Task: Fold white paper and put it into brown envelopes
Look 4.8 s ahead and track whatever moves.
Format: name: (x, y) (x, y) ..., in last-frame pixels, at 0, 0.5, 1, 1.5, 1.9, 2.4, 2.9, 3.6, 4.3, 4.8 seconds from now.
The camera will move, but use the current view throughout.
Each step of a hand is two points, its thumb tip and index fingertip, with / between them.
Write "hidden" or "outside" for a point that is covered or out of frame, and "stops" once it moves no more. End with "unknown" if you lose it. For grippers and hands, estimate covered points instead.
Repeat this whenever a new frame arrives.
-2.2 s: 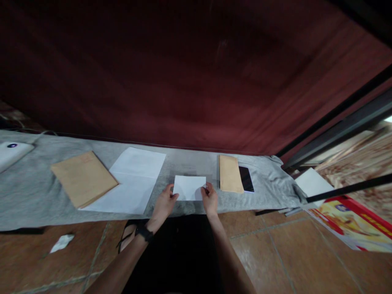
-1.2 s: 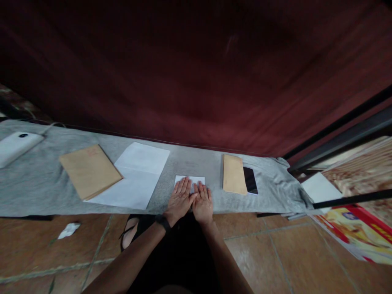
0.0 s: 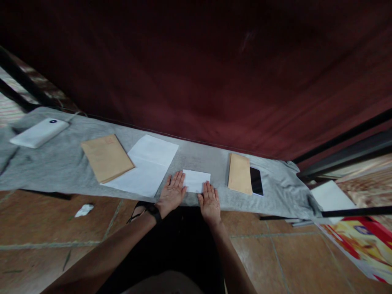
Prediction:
left hand: (185, 188)/(185, 175) (197, 186)/(197, 174) (189, 185)/(189, 173) (190, 184)/(187, 171) (186, 185)/(183, 172) (185, 185)/(183, 174) (186, 180)/(187, 180) (200, 197)/(201, 186) (190, 189)/(187, 176) (190, 190)/(190, 178)
right hand: (200, 196)/(204, 184) (200, 196)/(204, 184) (195, 184)/(195, 175) (201, 183)/(205, 174) (203, 184)/(208, 175) (203, 184)/(208, 175) (204, 184)/(208, 175) (206, 184)/(201, 183) (207, 181)/(210, 173) (201, 188)/(203, 178)

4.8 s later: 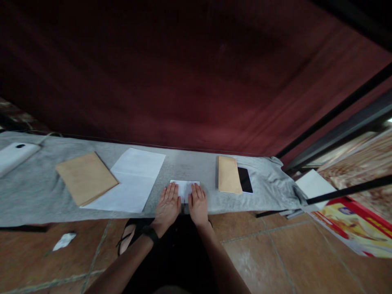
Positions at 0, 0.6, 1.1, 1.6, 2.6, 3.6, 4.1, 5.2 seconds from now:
left hand: (180, 199)/(180, 186) (182, 199)/(181, 186) (178, 201)/(177, 187) (179, 201)/(177, 187) (177, 196)/(179, 196) (176, 191)/(177, 189) unknown
right hand: (192, 195)/(192, 185) (191, 199)/(194, 188) (198, 201)/(200, 190) (198, 195)/(198, 188) (189, 209)/(181, 201) (187, 190)/(187, 181) (185, 190)/(187, 181) (197, 187)/(200, 178)

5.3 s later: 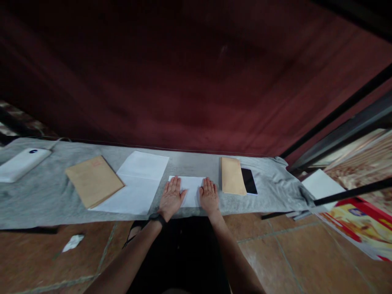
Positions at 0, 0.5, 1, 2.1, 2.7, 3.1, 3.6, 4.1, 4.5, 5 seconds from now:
folded white paper: (189, 192) (188, 192) (188, 191) (188, 193) (188, 192) (187, 191) (191, 194) (185, 195) (185, 195) (181, 189)
left hand: (185, 191)/(179, 179) (184, 193)/(182, 181) (184, 195)/(182, 183) (179, 207)/(183, 195) (181, 209)/(184, 196) (189, 214)/(190, 201) (187, 212)/(191, 201) (184, 214)/(192, 208) (184, 212)/(189, 206) (178, 203)/(180, 206)
right hand: (202, 189)/(204, 180) (194, 200)/(196, 188) (202, 200)/(203, 189) (207, 196)/(208, 191) (208, 197)/(206, 198) (208, 197)/(207, 197) (208, 203)/(210, 205) (202, 210)/(204, 210) (212, 202)/(206, 201) (197, 198)/(194, 193)

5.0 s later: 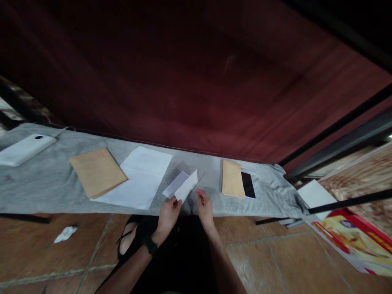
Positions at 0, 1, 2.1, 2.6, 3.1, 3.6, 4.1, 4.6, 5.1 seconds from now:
folded white paper: (183, 187) (185, 193) (193, 194) (193, 189) stops
left hand: (180, 201)/(181, 203) (180, 204)/(181, 199) (180, 204)/(179, 206) (179, 196)/(181, 188) (197, 197)/(199, 188) (195, 198)/(198, 187) (189, 192)/(189, 180) (185, 190)/(185, 180) (186, 183)/(186, 181)
right hand: (199, 197)/(196, 192) (199, 187)/(197, 186) (206, 199)/(205, 199) (205, 194)/(207, 185) (205, 194)/(208, 185) (197, 192)/(196, 184) (197, 192)/(200, 182) (200, 193)/(205, 182) (202, 192)/(206, 183)

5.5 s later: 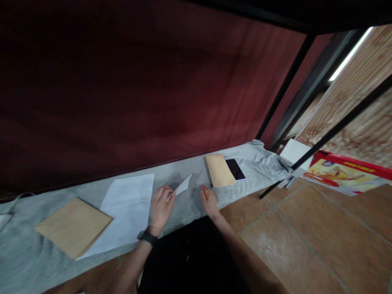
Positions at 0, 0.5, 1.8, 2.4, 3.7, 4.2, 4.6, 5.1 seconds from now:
folded white paper: (180, 188) (183, 199) (184, 194) (184, 200) stops
left hand: (173, 194)/(173, 195) (189, 216)/(193, 217) (186, 200)/(188, 189) (183, 204)/(179, 192) (177, 210)/(174, 205) (175, 208)/(174, 209) (177, 208)/(173, 211) (179, 214)/(177, 213)
right hand: (201, 192)/(199, 187) (197, 188)/(190, 191) (190, 209)/(188, 199) (193, 210)/(191, 199) (193, 210)/(191, 199) (193, 209)/(192, 199) (197, 203)/(196, 194) unknown

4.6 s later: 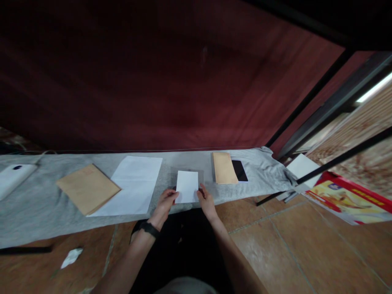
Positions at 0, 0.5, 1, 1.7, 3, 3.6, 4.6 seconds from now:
folded white paper: (187, 186) (188, 187) (187, 184) (184, 185) (195, 187) (196, 187) (205, 186)
brown envelope: (89, 189) (89, 189) (89, 189) (89, 189) (86, 188) (49, 199) (165, 185)
left hand: (180, 192)/(176, 194) (182, 198)/(179, 197) (184, 195)/(180, 195) (178, 189)/(173, 190) (98, 196)/(73, 205) (67, 199)/(62, 212) (182, 196)/(181, 198)

